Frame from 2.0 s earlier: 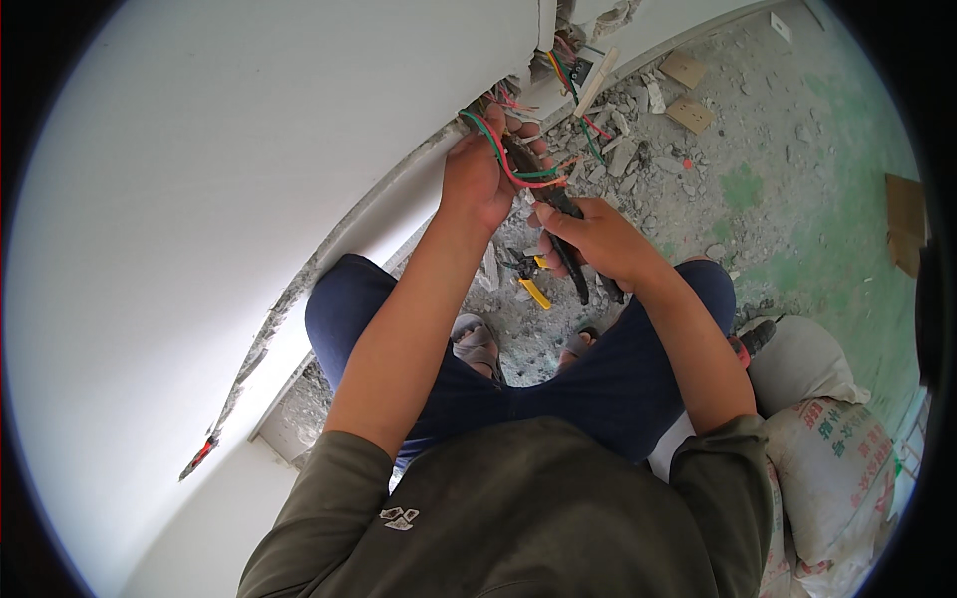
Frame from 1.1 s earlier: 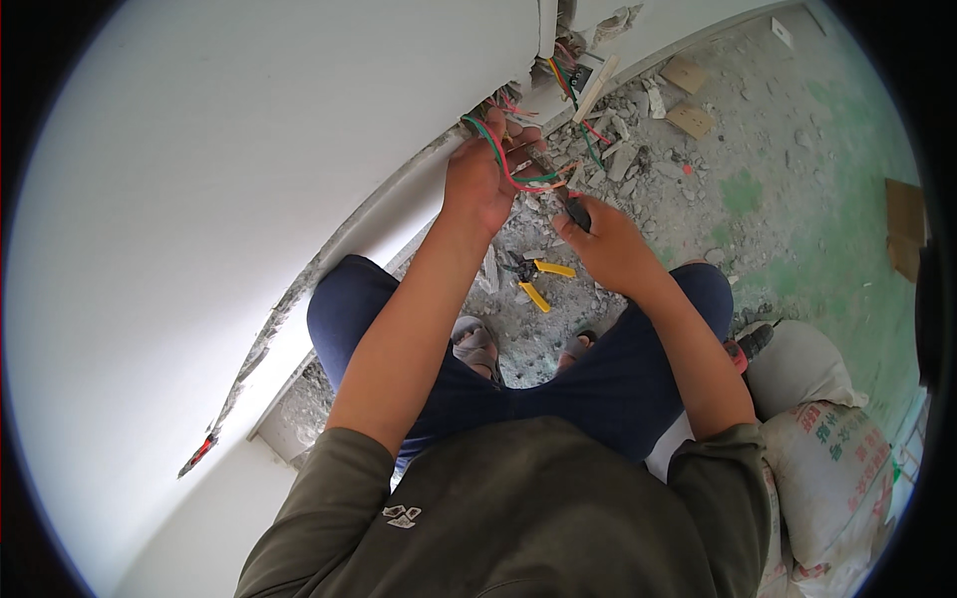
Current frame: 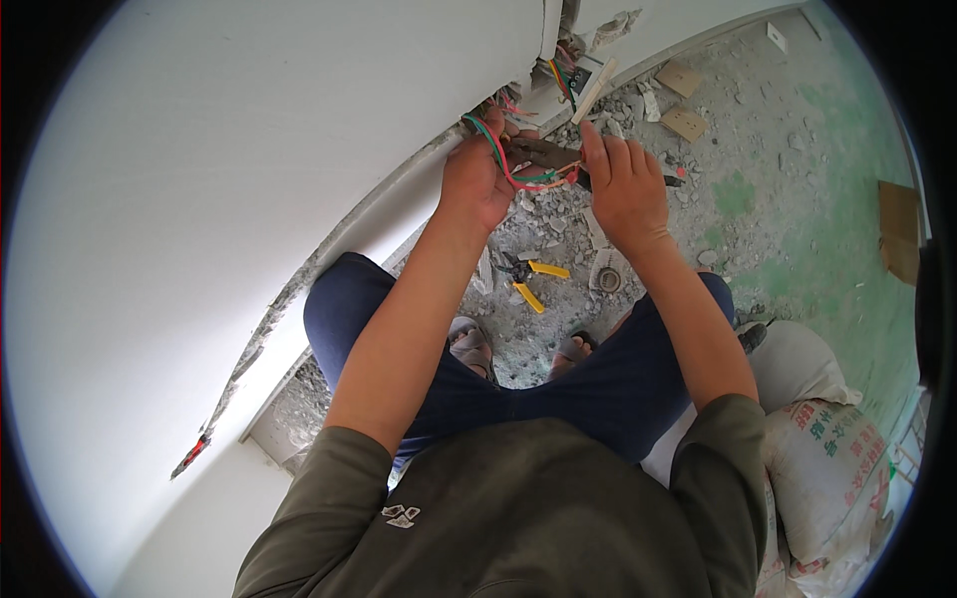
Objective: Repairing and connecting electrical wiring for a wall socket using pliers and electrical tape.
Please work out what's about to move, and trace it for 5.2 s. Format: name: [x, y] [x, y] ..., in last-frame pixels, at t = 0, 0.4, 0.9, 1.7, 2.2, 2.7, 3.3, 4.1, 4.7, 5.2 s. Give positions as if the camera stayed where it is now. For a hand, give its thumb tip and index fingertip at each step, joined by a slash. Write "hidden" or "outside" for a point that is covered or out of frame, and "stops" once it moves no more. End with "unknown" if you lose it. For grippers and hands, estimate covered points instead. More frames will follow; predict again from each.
black-handled pliers: [576, 161] [578, 141] [538, 211] [532, 211] [530, 209] [534, 206] [556, 192] [551, 193] [560, 199] [560, 192]
right hand: [600, 160]/[594, 123] [612, 149]/[605, 134] [522, 230]/[519, 229] [515, 223]/[515, 231] [511, 223]/[513, 232] [519, 213]/[513, 223] [545, 213]/[540, 218] [535, 202]/[541, 224] [542, 214]/[543, 224] [538, 204]/[545, 215]

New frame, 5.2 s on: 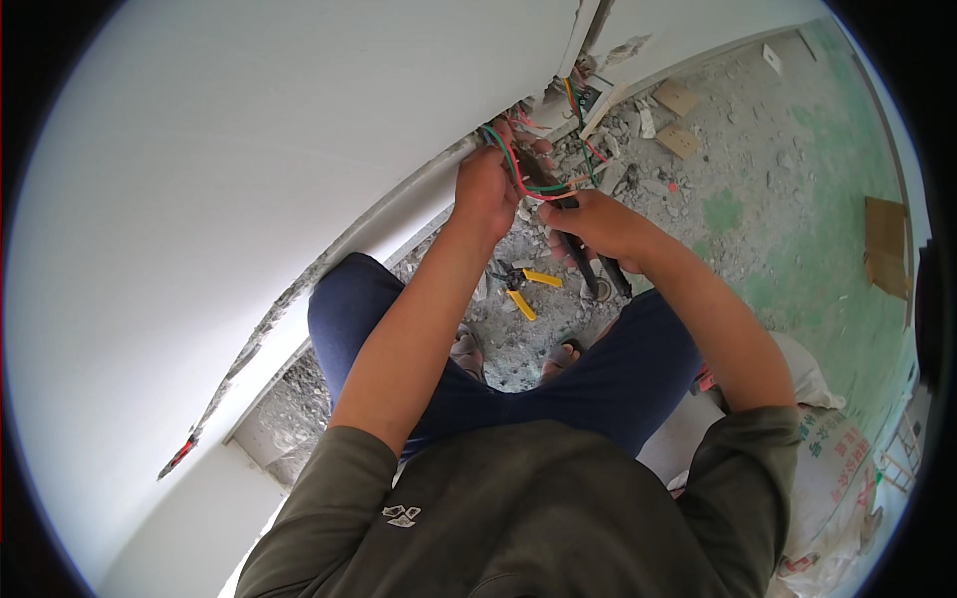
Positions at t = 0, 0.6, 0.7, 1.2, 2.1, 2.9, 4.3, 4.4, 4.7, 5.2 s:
black-handled pliers: [562, 203] [555, 188] [557, 188] [551, 199] [557, 203] [587, 230] [606, 248] [607, 247] [600, 237] [607, 241]
left hand: [500, 121]/[523, 134] [501, 125]/[518, 131] [501, 125]/[519, 133] [493, 122]/[518, 134] [490, 121]/[522, 135] [488, 164]/[506, 166] [631, 388]/[638, 395] [633, 390]/[640, 397] [644, 387]/[647, 390] [637, 415]/[645, 419]
right hand: [541, 214]/[546, 224] [542, 208]/[550, 219] [540, 208]/[549, 222] [531, 216]/[541, 233] [536, 218]/[545, 231] [570, 242]/[567, 248] [594, 271]/[609, 252] [597, 266]/[611, 247] [599, 251]/[613, 228] [622, 280]/[628, 279]

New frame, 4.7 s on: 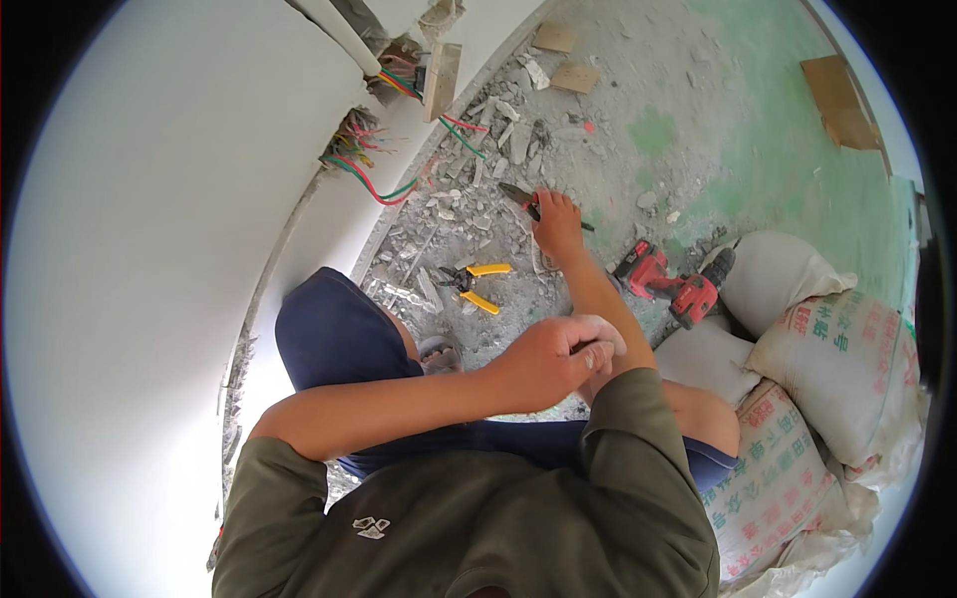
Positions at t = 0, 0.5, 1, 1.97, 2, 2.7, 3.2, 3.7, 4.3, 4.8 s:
black electrical tape roll: [548, 261] [548, 261] [555, 262] [543, 214] [540, 216] [544, 216] [539, 223] [539, 215] [416, 165] [390, 148]
left hand: [605, 352]/[613, 353] [609, 384]/[622, 385] [593, 313]/[607, 311] [568, 240]/[557, 210] [567, 241]/[557, 211] [563, 244]/[560, 216] [576, 234]/[573, 211] [537, 197]/[545, 192] [415, 169]/[435, 167] [360, 174]/[363, 165]
right hand: [539, 220]/[543, 191] [574, 240]/[581, 236] [561, 252]/[574, 249] [630, 205]/[633, 190] [641, 203]/[645, 187] [610, 211]/[610, 197] [606, 215]/[614, 209] [592, 190]/[584, 203] [455, 160]/[445, 151] [427, 153]/[422, 131]

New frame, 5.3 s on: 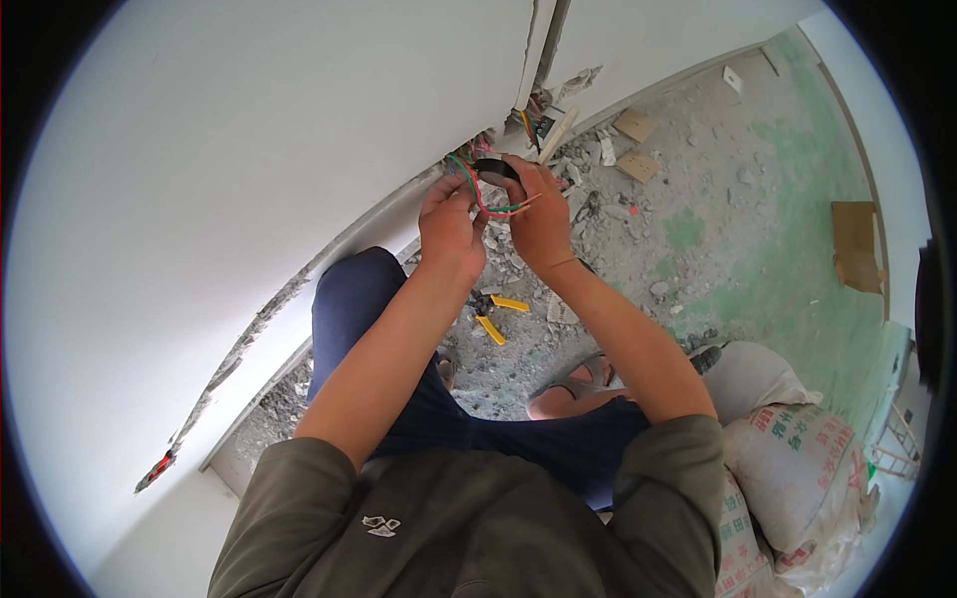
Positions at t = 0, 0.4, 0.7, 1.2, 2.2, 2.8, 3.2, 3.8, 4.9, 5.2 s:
black electrical tape roll: [496, 172] [493, 170] [489, 170] [490, 168] [505, 190] [492, 185] [493, 180] [473, 177] [458, 175] [460, 175]
left hand: [470, 184]/[463, 174] [466, 180]/[460, 172] [461, 176]/[461, 173] [466, 161]/[471, 169] [466, 172]/[478, 182] [464, 173]/[475, 176] [457, 171]/[466, 172] [448, 162]/[469, 164] [442, 176]/[469, 160] [442, 175]/[468, 158]
right hand: [512, 182]/[509, 158] [514, 182]/[507, 153] [515, 187]/[502, 151] [520, 188]/[500, 150] [494, 186]/[498, 178] [479, 182]/[482, 173] [485, 181]/[491, 171] [490, 178]/[488, 163] [498, 164]/[495, 144] [493, 196]/[472, 168]

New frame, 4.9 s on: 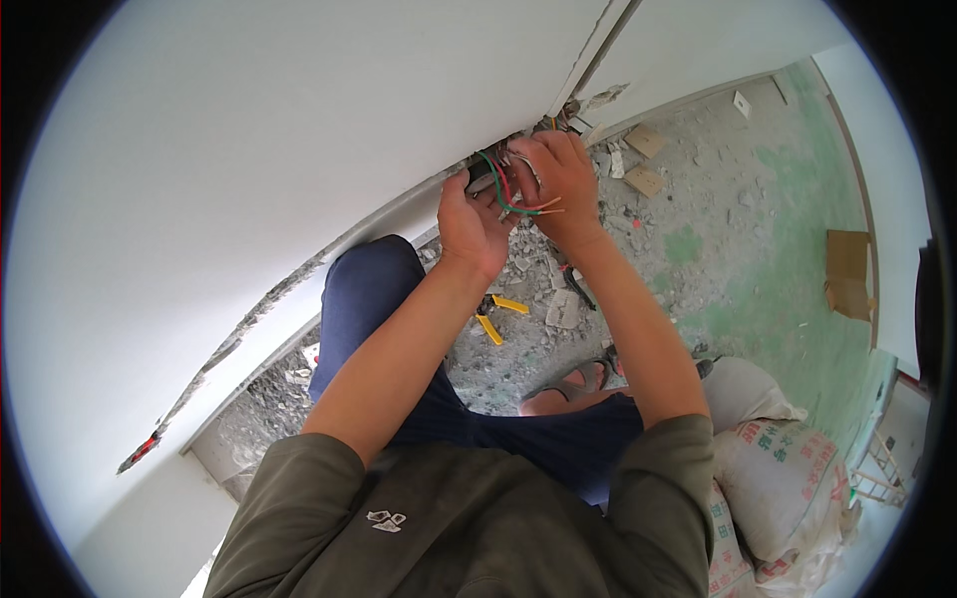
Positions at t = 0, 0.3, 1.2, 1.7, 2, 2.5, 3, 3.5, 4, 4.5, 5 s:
black electrical tape roll: [480, 173] [482, 173] [486, 164] [485, 162] [488, 161] [492, 165] [500, 163] [524, 163] [523, 180] [489, 190] [491, 197]
bunch of red and green wires: [501, 191] [502, 197] [518, 178] [516, 180] [517, 181] [523, 171] [528, 152] [526, 145] [520, 180] stops
left hand: [465, 172]/[492, 159] [465, 171]/[491, 157] [468, 162]/[489, 162] [469, 163]/[484, 162] [470, 163]/[488, 162] [484, 159]/[496, 160] [487, 167]/[500, 163] [497, 162]/[509, 163] [499, 163]/[498, 165] [498, 185]/[502, 190] [503, 194]/[493, 188]
right hand: [522, 166]/[522, 147] [515, 197]/[500, 168] [524, 186]/[527, 172] [518, 149]/[506, 149] [519, 148]/[508, 141] [518, 173]/[515, 152] [516, 173]/[521, 150] [534, 165]/[534, 148] [522, 194]/[531, 195] [498, 201]/[501, 215] [519, 176]/[515, 163]

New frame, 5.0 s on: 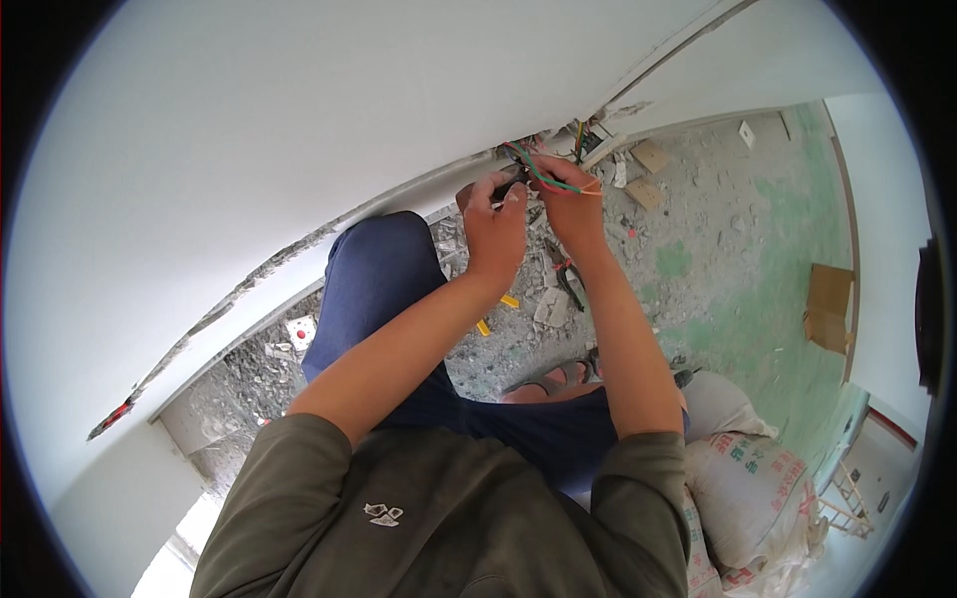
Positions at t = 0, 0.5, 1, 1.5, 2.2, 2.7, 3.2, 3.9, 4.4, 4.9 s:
black electrical tape roll: [505, 188] [524, 179] [552, 176] [544, 187] [524, 183] [521, 175] [524, 183] [546, 180] [529, 181] [514, 187]
bunch of red and green wires: [541, 176] [546, 177] [538, 189] [534, 188] [535, 187] [547, 153] [549, 165] [527, 175] [516, 179] [505, 191]
left hand: [518, 187]/[507, 180] [497, 174]/[508, 173] [516, 166]/[525, 165] [516, 168]/[513, 145] [515, 175]/[523, 181] [501, 170]/[504, 169] [503, 168]/[521, 166] [510, 170]/[518, 167] [503, 174]/[498, 170] [500, 177]/[486, 188]
right hand: [535, 172]/[533, 159] [535, 188]/[540, 161] [556, 188]/[560, 176] [546, 201]/[552, 186] [512, 200]/[509, 223] [525, 180]/[519, 166] [543, 200]/[536, 171] [554, 199]/[548, 177] [536, 200]/[536, 181] [515, 200]/[510, 188]

